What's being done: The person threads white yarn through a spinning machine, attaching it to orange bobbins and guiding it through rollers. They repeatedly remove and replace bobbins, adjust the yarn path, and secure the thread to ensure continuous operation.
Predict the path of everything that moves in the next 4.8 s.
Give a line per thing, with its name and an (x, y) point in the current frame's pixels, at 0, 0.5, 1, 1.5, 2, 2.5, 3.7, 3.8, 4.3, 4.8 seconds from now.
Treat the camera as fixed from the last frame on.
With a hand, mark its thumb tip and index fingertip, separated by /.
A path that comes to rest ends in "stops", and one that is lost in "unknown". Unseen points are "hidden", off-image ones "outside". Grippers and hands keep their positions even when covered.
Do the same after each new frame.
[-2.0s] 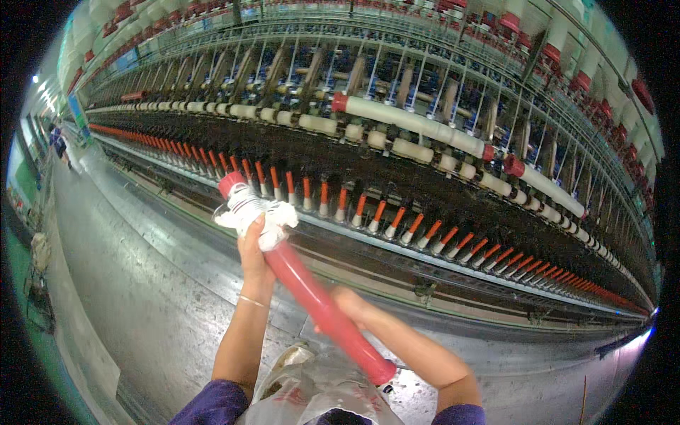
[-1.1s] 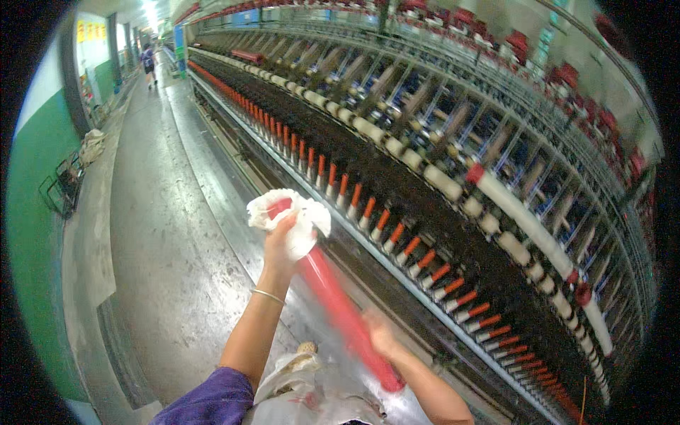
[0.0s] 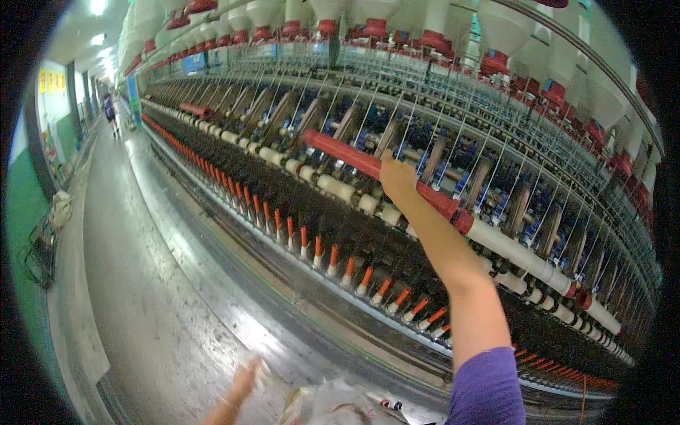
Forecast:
red plastic bobbin tube: (385, 173) (370, 168) stops
red plastic bobbin tube: (521, 255) (521, 255) (527, 244) (453, 377) (399, 380) (370, 376) (395, 381) (391, 368) (362, 357) (348, 353)
wad of white cotton roving: (521, 255) (521, 255) (525, 241) (457, 386) (402, 390) (377, 417) (383, 309) (360, 304) (316, 312) (287, 281)
small thin-bladed knife: hidden hidden hidden (480, 312) (416, 319) outside hidden hidden hidden hidden
left hand: (245, 341)/(249, 344) (307, 372)/(308, 369) (387, 342)/(386, 323) (453, 285)/(457, 293) (406, 289)/(411, 293) (376, 399)/(375, 388) (382, 305)/(380, 289) (367, 296)/(363, 287) (315, 315)/(309, 294) (279, 287)/(291, 272)
right hand: (383, 173)/(388, 166) (469, 207)/(468, 199) (552, 246)/(552, 243) (478, 335)/(483, 311) (411, 358)/(419, 334) outside (412, 383)/(401, 390) (419, 379)/(409, 382) (404, 371)/(397, 370) (376, 372)/(369, 380)

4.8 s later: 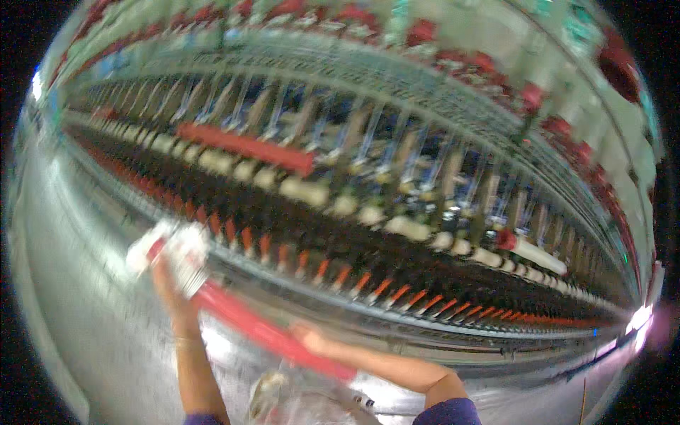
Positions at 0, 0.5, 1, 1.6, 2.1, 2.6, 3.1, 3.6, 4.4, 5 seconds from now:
red plastic bobbin tube: (250, 322) (240, 307) (270, 168) (267, 147) (267, 147) hidden hidden hidden hidden hidden
red plastic bobbin tube: (533, 253) (533, 253) (533, 253) (533, 253) (543, 249) (572, 342) (579, 370) (586, 392) hidden hidden
wad of white cotton roving: (172, 253) (173, 234) (139, 248) hidden hidden hidden hidden hidden hidden hidden
wad of white cotton roving: (539, 255) (539, 255) (539, 255) (539, 255) (549, 252) (573, 344) (577, 372) (582, 397) hidden hidden
small thin-bladed knife: hidden hidden hidden hidden hidden (576, 344) (593, 363) (579, 398) hidden hidden
left hand: (164, 259)/(175, 244) (175, 235)/(181, 229) (128, 249)/(139, 243) (289, 327)/(286, 324) (434, 338)/(428, 325) (588, 306)/(586, 317) (598, 354)/(592, 363) (589, 391)/(584, 396) unknown
right hand: (288, 340)/(285, 350) (289, 325)/(287, 333) (303, 169)/(311, 169) (432, 209)/(434, 204) (543, 238)/(545, 235) (575, 347)/(573, 345) (588, 367)/(593, 364) (575, 403)/(579, 400) unknown

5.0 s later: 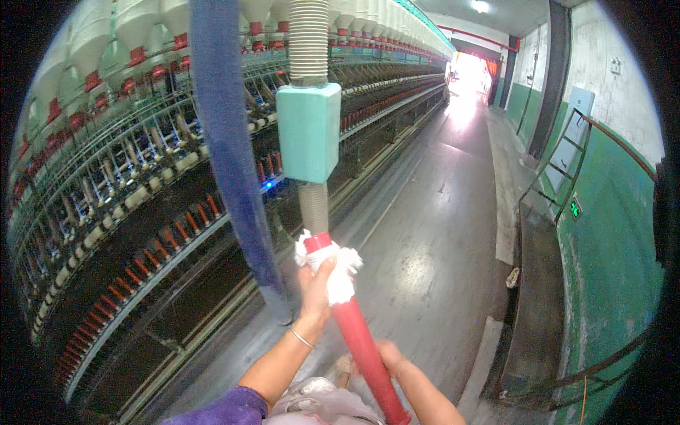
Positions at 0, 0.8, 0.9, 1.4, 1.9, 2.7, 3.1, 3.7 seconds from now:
red plastic bobbin tube: (354, 324) (379, 183) (376, 171) (345, 142) (315, 136) (291, 93) (298, 97) (298, 97)
wad of white cotton roving: (330, 266) (363, 137) (361, 127) (330, 102) (298, 106) (297, 134) (324, 205) hidden
left hand: (332, 259)/(332, 250) (355, 143)/(353, 144) (352, 136)/(346, 134) (318, 119)/(311, 118) (284, 121)/(277, 124) (283, 149)/(286, 154) (334, 208)/(333, 214) (316, 215)/(310, 220)
right hand: (364, 344)/(358, 354) (389, 216)/(384, 219) (385, 204)/(381, 208) (357, 166)/(358, 171) (331, 151)/(331, 157) (304, 90)/(302, 86) (319, 125)/(317, 129) (329, 191)/(330, 192)

